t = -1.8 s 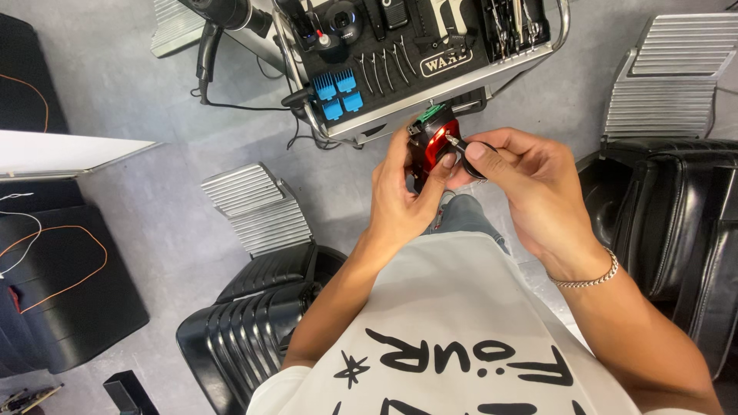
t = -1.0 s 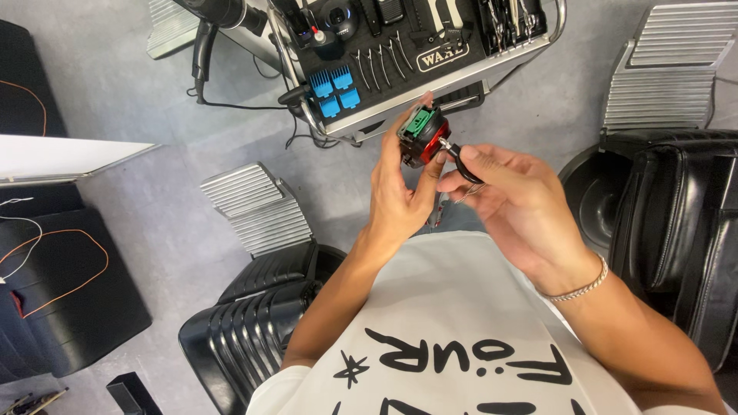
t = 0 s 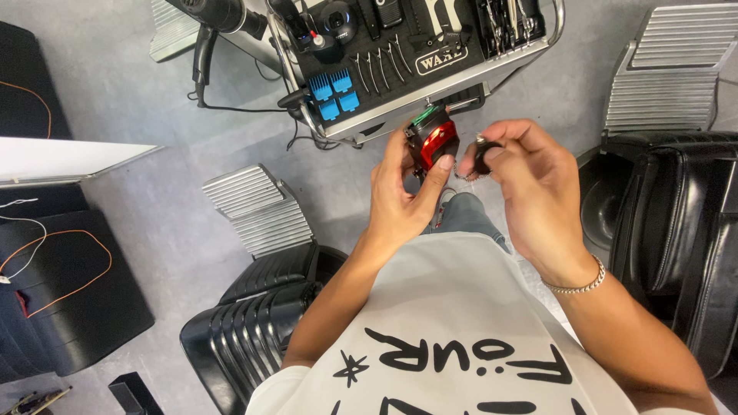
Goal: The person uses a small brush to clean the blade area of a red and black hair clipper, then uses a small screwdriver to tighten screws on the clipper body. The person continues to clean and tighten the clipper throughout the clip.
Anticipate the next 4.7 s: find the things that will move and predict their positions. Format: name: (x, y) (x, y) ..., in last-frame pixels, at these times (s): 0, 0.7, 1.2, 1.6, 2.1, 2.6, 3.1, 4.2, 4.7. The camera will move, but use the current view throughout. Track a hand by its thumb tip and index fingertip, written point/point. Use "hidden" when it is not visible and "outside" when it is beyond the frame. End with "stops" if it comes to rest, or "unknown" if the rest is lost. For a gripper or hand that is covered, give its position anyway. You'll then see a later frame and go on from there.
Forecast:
red and black hair clipper: (432, 139) (437, 149) (439, 155) (438, 154) (405, 148) (417, 124) (418, 115) (422, 161) (429, 182)
small screwdriver with round black handle: (484, 156) (511, 149) (504, 158) (529, 132) (486, 80) (444, 100) (483, 87) (540, 206) (539, 178)
left hand: (449, 157)/(426, 114) (454, 164)/(440, 132) (457, 166)/(443, 143) (447, 161)/(435, 139) (395, 133)/(398, 113) (402, 108)/(404, 96) (427, 105)/(405, 85) (472, 174)/(457, 131) (492, 174)/(461, 146)
right hand: (492, 153)/(483, 140) (459, 145)/(467, 129) (467, 149)/(468, 130) (488, 127)/(491, 114) (462, 81)/(460, 78) (435, 100)/(435, 98) (459, 90)/(464, 87) (531, 211)/(540, 223) (533, 180)/(532, 192)

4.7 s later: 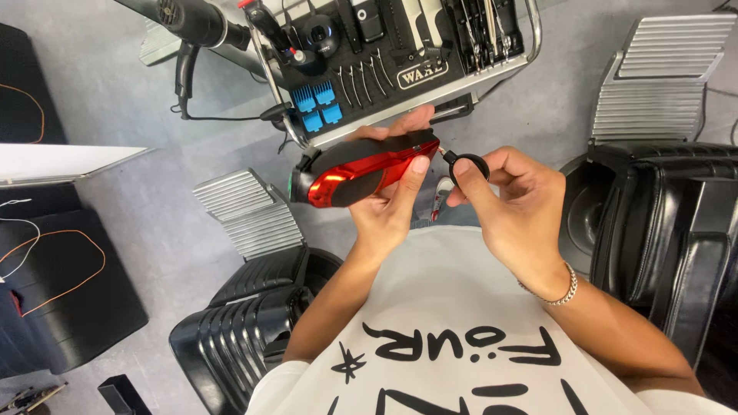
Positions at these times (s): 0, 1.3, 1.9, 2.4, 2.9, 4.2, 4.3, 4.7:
red and black hair clipper: (363, 168) (345, 142) (344, 176) (347, 185) (333, 155) (354, 182) (361, 178) (340, 163)
small screwdriver with round black handle: (466, 166) (467, 168) (447, 170) (441, 167) (451, 162) (436, 150) (450, 152) (455, 165)
left hand: (422, 161)/(390, 135) (377, 144)/(365, 109) (394, 162)/(366, 141) (401, 167)/(360, 149) (376, 146)/(354, 120) (407, 160)/(370, 149) (414, 159)/(383, 142) (376, 153)/(354, 124)
right hand: (459, 167)/(461, 179) (458, 172)/(470, 183) (440, 166)/(448, 191) (428, 168)/(439, 170) (457, 168)/(468, 157) (452, 175)/(453, 157) (466, 172)/(467, 152) (445, 163)/(460, 184)

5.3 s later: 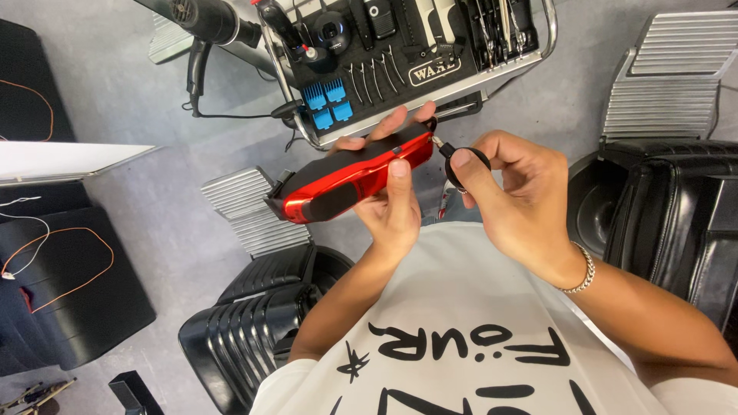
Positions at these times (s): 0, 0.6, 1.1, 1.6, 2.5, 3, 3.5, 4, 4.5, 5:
red and black hair clipper: (351, 176) (351, 179) (362, 184) (347, 164) (348, 181) (356, 184) (343, 155) (343, 158) (344, 156) (360, 165)
small screwdriver with round black handle: (464, 165) (457, 163) (457, 155) (473, 162) (448, 161) (445, 157) (461, 155) (457, 150) (455, 151) (451, 151)
left hand: (400, 163)/(370, 142) (402, 163)/(370, 148) (413, 164)/(373, 153) (395, 151)/(365, 127) (401, 165)/(361, 148) (410, 163)/(369, 150) (388, 142)/(362, 118) (390, 144)/(361, 122) (392, 141)/(367, 125) (410, 146)/(380, 134)
right hand: (457, 156)/(460, 180) (457, 155)/(455, 182) (445, 154)/(452, 161) (464, 158)/(480, 169) (456, 147)/(439, 168) (439, 164)/(453, 159) (452, 150)/(461, 169) (455, 142)/(451, 166) stops

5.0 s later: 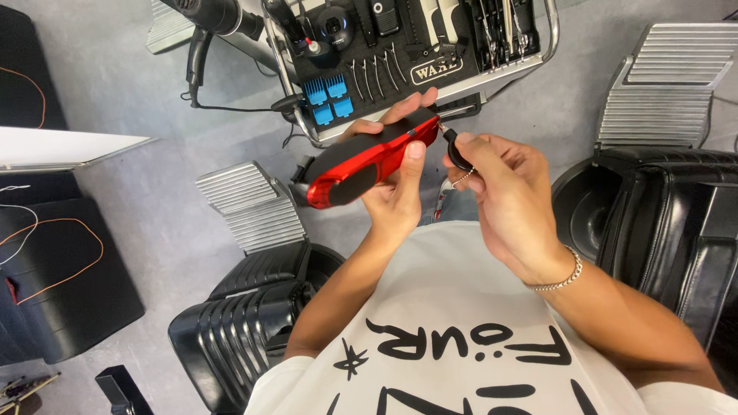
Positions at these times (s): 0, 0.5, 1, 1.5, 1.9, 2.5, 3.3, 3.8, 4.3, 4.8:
red and black hair clipper: (368, 160) (368, 145) (352, 144) (366, 167) (371, 156) (357, 150) (358, 157) (368, 159) (363, 149) (359, 150)
small screwdriver with round black handle: (459, 150) (460, 138) (467, 149) (460, 146) (456, 139) (469, 152) (460, 155) (467, 150) (477, 158) (467, 159)
left hand: (419, 143)/(389, 131) (423, 136)/(397, 118) (397, 133)/(371, 107) (417, 149)/(382, 135) (425, 144)/(396, 129) (405, 140)/(382, 121) (408, 144)/(382, 125) (422, 147)/(393, 133) (407, 140)/(383, 119) (405, 140)/(381, 120)
right hand: (464, 140)/(455, 164) (479, 158)/(487, 149) (461, 144)/(465, 163) (465, 135)/(459, 157) (479, 168)/(483, 156) (465, 145)/(465, 165) (462, 142)/(457, 171) (459, 153)/(476, 153) (470, 148)/(472, 169) (466, 147)/(462, 169)

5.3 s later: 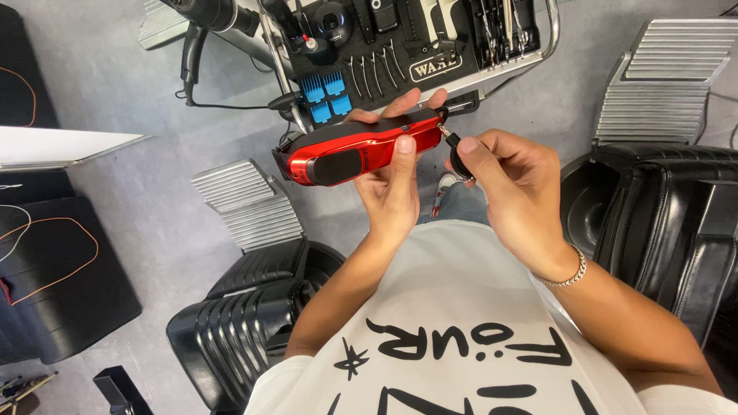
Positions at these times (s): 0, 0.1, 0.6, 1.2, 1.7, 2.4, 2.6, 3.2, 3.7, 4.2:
small screwdriver with round black handle: (464, 156) (464, 156) (462, 149) (466, 141) (465, 139) (469, 134) (489, 126) (476, 137) (472, 142) (460, 144)
right hand: (464, 146)/(456, 169) (465, 145)/(456, 167) (467, 136)/(455, 159) (455, 137)/(468, 158) (474, 154)/(460, 132) (469, 143)/(463, 105) (478, 127)/(483, 105) (466, 142)/(471, 120) (460, 144)/(459, 120) (456, 167)/(447, 132)

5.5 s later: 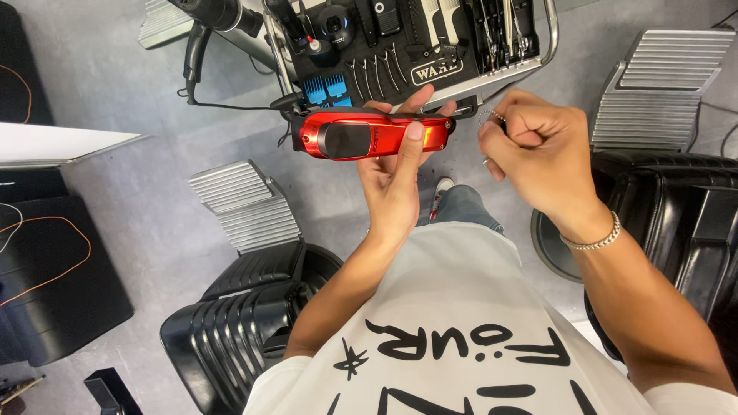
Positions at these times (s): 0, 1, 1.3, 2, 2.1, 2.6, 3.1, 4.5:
red and black hair clipper: (372, 134) (377, 133) (377, 130) (360, 99) (363, 96) (371, 105) (370, 98) (399, 162)
small screwdriver with round black handle: (497, 136) (502, 149) (502, 141) (510, 67) (487, 80) (451, 102) (464, 93) (541, 188)
left hand: (414, 129)/(396, 106) (422, 132)/(406, 109) (418, 129)/(402, 106) (389, 99)/(379, 77) (391, 97)/(382, 76) (401, 99)/(386, 88) (399, 93)/(387, 80) (449, 149)/(434, 120)
right hand: (485, 126)/(533, 149) (457, 142)/(461, 126) (453, 137)/(458, 122) (480, 63)/(480, 63) (465, 75)/(464, 74) (437, 93)/(441, 95) (455, 80)/(455, 83) (535, 194)/(544, 182)

